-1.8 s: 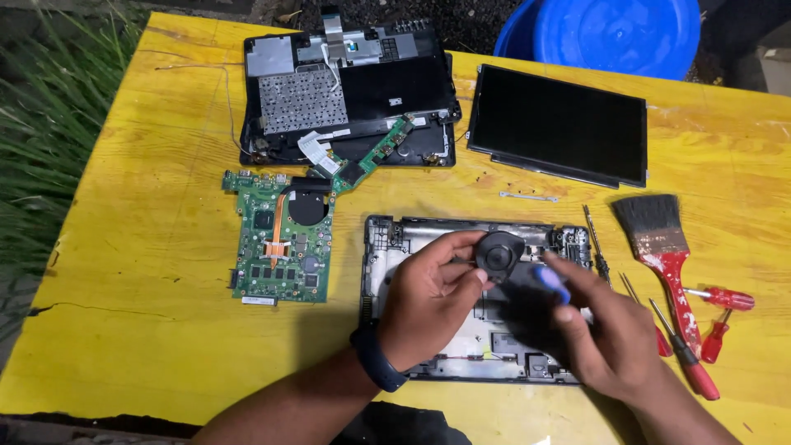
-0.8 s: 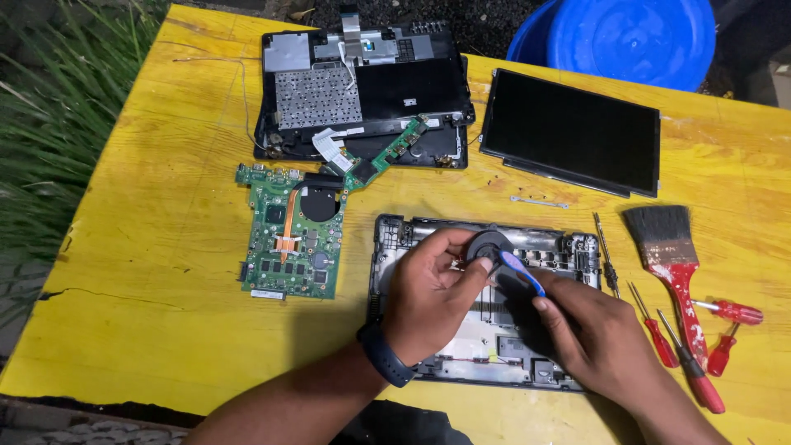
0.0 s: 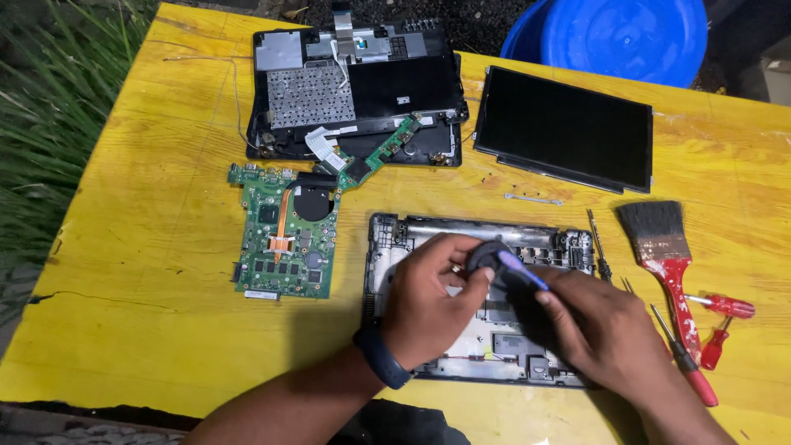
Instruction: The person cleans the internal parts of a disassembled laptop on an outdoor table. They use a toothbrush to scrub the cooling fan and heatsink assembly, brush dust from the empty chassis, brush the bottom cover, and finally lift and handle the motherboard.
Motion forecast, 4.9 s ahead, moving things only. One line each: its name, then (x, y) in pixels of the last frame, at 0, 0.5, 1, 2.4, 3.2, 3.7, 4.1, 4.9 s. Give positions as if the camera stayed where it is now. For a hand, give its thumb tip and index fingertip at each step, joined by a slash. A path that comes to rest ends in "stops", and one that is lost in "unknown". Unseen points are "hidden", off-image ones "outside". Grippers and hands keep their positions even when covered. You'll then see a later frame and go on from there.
blue and purple toothbrush: (539, 283) (543, 279) (530, 293) (577, 250) (568, 274) (603, 349) (566, 268) (536, 286)
small laptop cooling fan: (488, 261) (484, 245) (479, 243) (467, 225) (507, 271) (538, 285) (503, 256) (507, 256)
left hand: (485, 272)/(486, 253) (471, 256)/(480, 232) (471, 247)/(477, 227) (462, 246)/(458, 204) (492, 280)/(497, 258) (504, 274)/(520, 257) (495, 273)/(500, 232) (499, 281)/(505, 234)
right hand: (540, 301)/(533, 279) (546, 301)/(538, 274) (533, 309)/(522, 291) (582, 270)/(570, 235) (570, 289)/(544, 260) (568, 331)/(562, 306) (561, 292)/(557, 243) (544, 302)/(523, 273)

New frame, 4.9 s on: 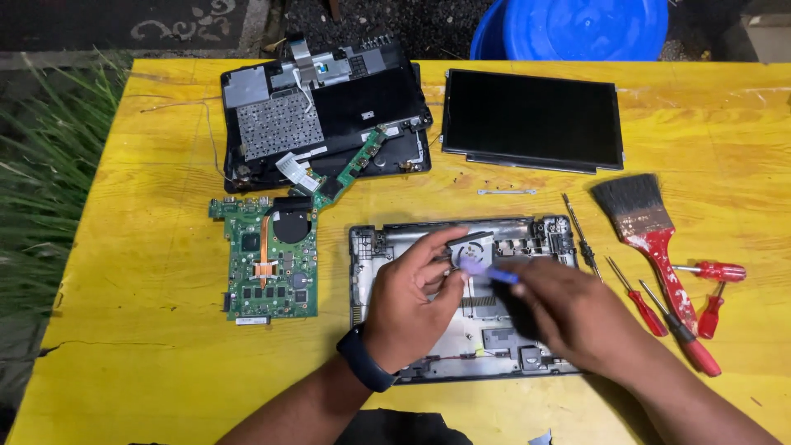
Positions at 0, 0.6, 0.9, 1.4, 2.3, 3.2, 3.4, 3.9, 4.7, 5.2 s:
blue and purple toothbrush: (507, 278) (512, 265) (515, 270) (516, 267) (575, 219) (517, 309) (521, 288) (511, 294) (568, 376) (564, 410)
small laptop cooling fan: (471, 253) (455, 244) (442, 231) (437, 241) (260, 245) stops
left hand: (467, 279)/(466, 232) (455, 263)/(449, 221) (441, 252)/(432, 211) (427, 243)/(431, 221) (257, 272)/(258, 235) (358, 321)/(352, 305) (346, 319)/(338, 337) (346, 325)/(340, 304) (372, 362)/(360, 328) (371, 379)/(358, 340)
right hand: (516, 293)/(494, 268) (523, 285)/(504, 258) (522, 287)/(501, 257) (534, 286)/(510, 255) (583, 235)/(583, 218) (538, 322)/(522, 300) (539, 301)/(532, 282) (529, 310)/(523, 289) (581, 409)/(592, 399) (564, 439)/(569, 434)

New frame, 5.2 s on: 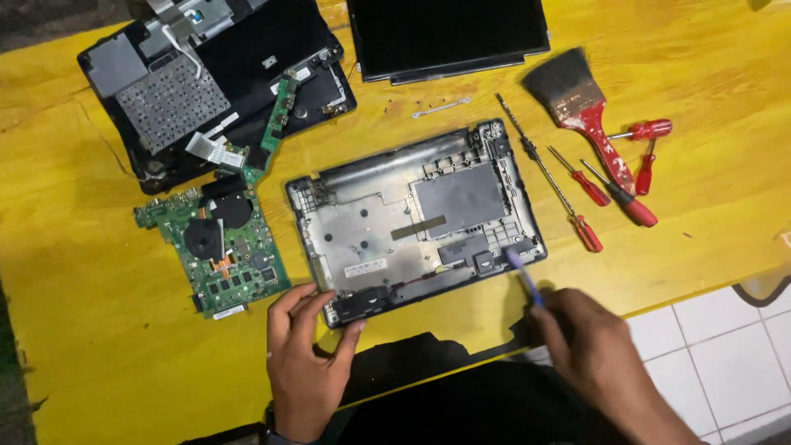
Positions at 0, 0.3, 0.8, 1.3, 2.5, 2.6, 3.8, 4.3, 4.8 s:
blue and purple toothbrush: (533, 293) (522, 295) (550, 269) (533, 301) (471, 329) (444, 363) (383, 350) (354, 289) (361, 277)
laptop bottom cover, black with silver interior: (415, 224) (412, 224) (408, 218) (414, 226) (419, 241) (418, 240) (410, 240) (413, 240) (418, 240)
left hand: (359, 323)/(336, 294) (360, 323)/(333, 298) (361, 318)/(334, 295) (364, 324)/(338, 306) (369, 363)/(349, 336) (368, 365)/(346, 337) (345, 368)/(321, 323) (365, 363)/(309, 312) (364, 369)/(346, 358)
right hand: (536, 316)/(540, 311) (525, 322)/(530, 308) (554, 297)/(556, 287) (549, 327)/(538, 304) (487, 378)/(472, 346) (477, 390)/(450, 353) (422, 380)/(392, 350) (389, 276)/(349, 278) (422, 252)/(349, 271)

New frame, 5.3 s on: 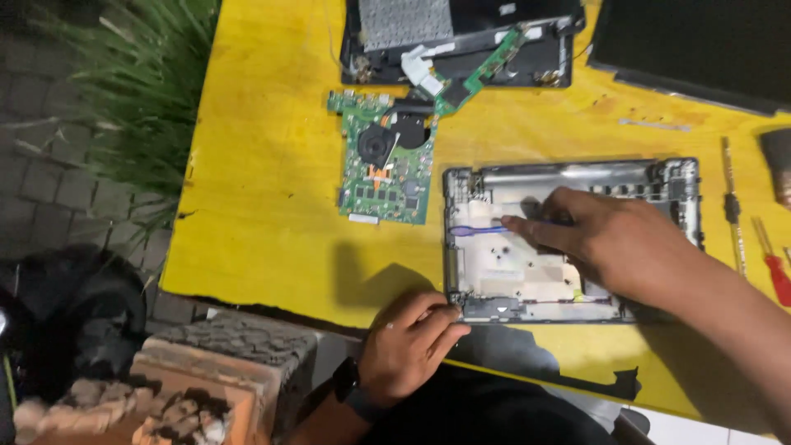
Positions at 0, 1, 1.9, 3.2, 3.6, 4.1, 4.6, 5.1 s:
blue and purple toothbrush: (494, 230) (497, 206) (509, 181) (489, 198) (498, 191) (635, 189) (709, 202) (748, 252)
left hand: (468, 324)/(456, 316) (465, 328)/(459, 286) (464, 328)/(460, 283) (464, 327)/(461, 281) (462, 327)/(460, 284) (459, 329)/(459, 282) (495, 277)/(495, 236) (499, 171)/(533, 158)
right hand: (585, 238)/(509, 217) (543, 237)/(505, 198) (533, 224)/(521, 171) (530, 272)/(499, 196) (516, 246)/(508, 188) (658, 256)/(647, 191) (705, 265)/(723, 202) (743, 299)/(780, 256)

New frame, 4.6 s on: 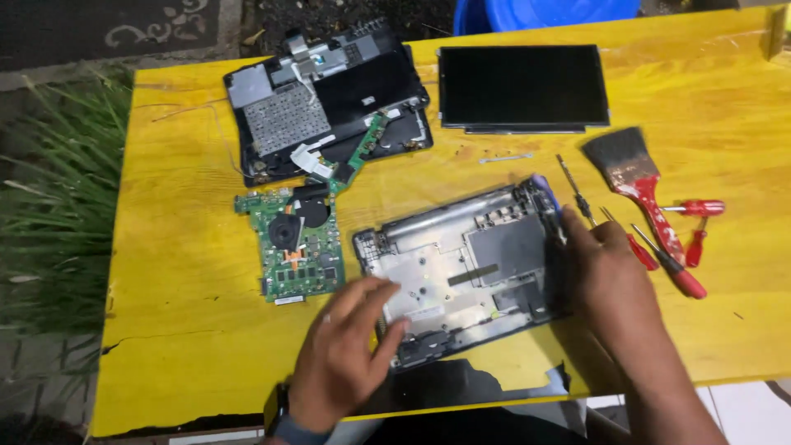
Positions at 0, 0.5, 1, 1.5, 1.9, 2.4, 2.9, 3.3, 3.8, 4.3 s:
blue and purple toothbrush: (557, 210) (599, 241) (670, 221) (668, 214) (723, 215) (638, 312) (521, 272) (487, 311) (499, 300) (523, 276)
laptop bottom cover, black with silver interior: (463, 272) (473, 275) (506, 237) (517, 278) (534, 249) (484, 290) (478, 290) stops
left hand: (404, 322)/(397, 286) (397, 228)/(422, 210) (417, 233)/(452, 199) (444, 276)/(464, 256) (461, 261)/(472, 243) (437, 351)/(451, 333) (421, 350)/(449, 334) (429, 352)/(450, 332) stops
right hand: (574, 260)/(567, 208) (611, 279)/(620, 238) (664, 264)/(663, 241) (635, 264)/(641, 233) (646, 245)/(664, 237) (627, 340)/(617, 311) (564, 315)/(527, 261) (549, 335)/(495, 297) (554, 335)/(506, 296) (557, 300)/(520, 262)

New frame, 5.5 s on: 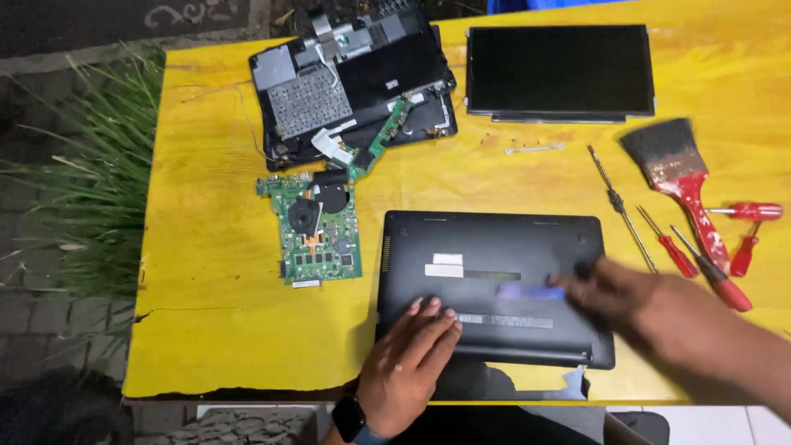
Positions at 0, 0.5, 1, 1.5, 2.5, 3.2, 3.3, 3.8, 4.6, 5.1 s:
blue and purple toothbrush: (549, 294) (546, 294) (545, 294) (521, 284) (472, 230) (420, 227) (413, 276) (645, 263) (677, 225) (669, 248)
laptop bottom cover, black with silver interior: (494, 287) (519, 300) (480, 296) (487, 293) (492, 290) (489, 298) (491, 301) (491, 309) (514, 274) (488, 257)
left hand: (437, 338)/(460, 322) (480, 341)/(493, 339) (437, 340)/(448, 333) (438, 343)/(452, 331) (436, 342)/(457, 328) (429, 349)/(453, 332) (430, 350)/(452, 333) (433, 360)/(446, 345) (431, 222)/(441, 216) (425, 195)/(430, 191)

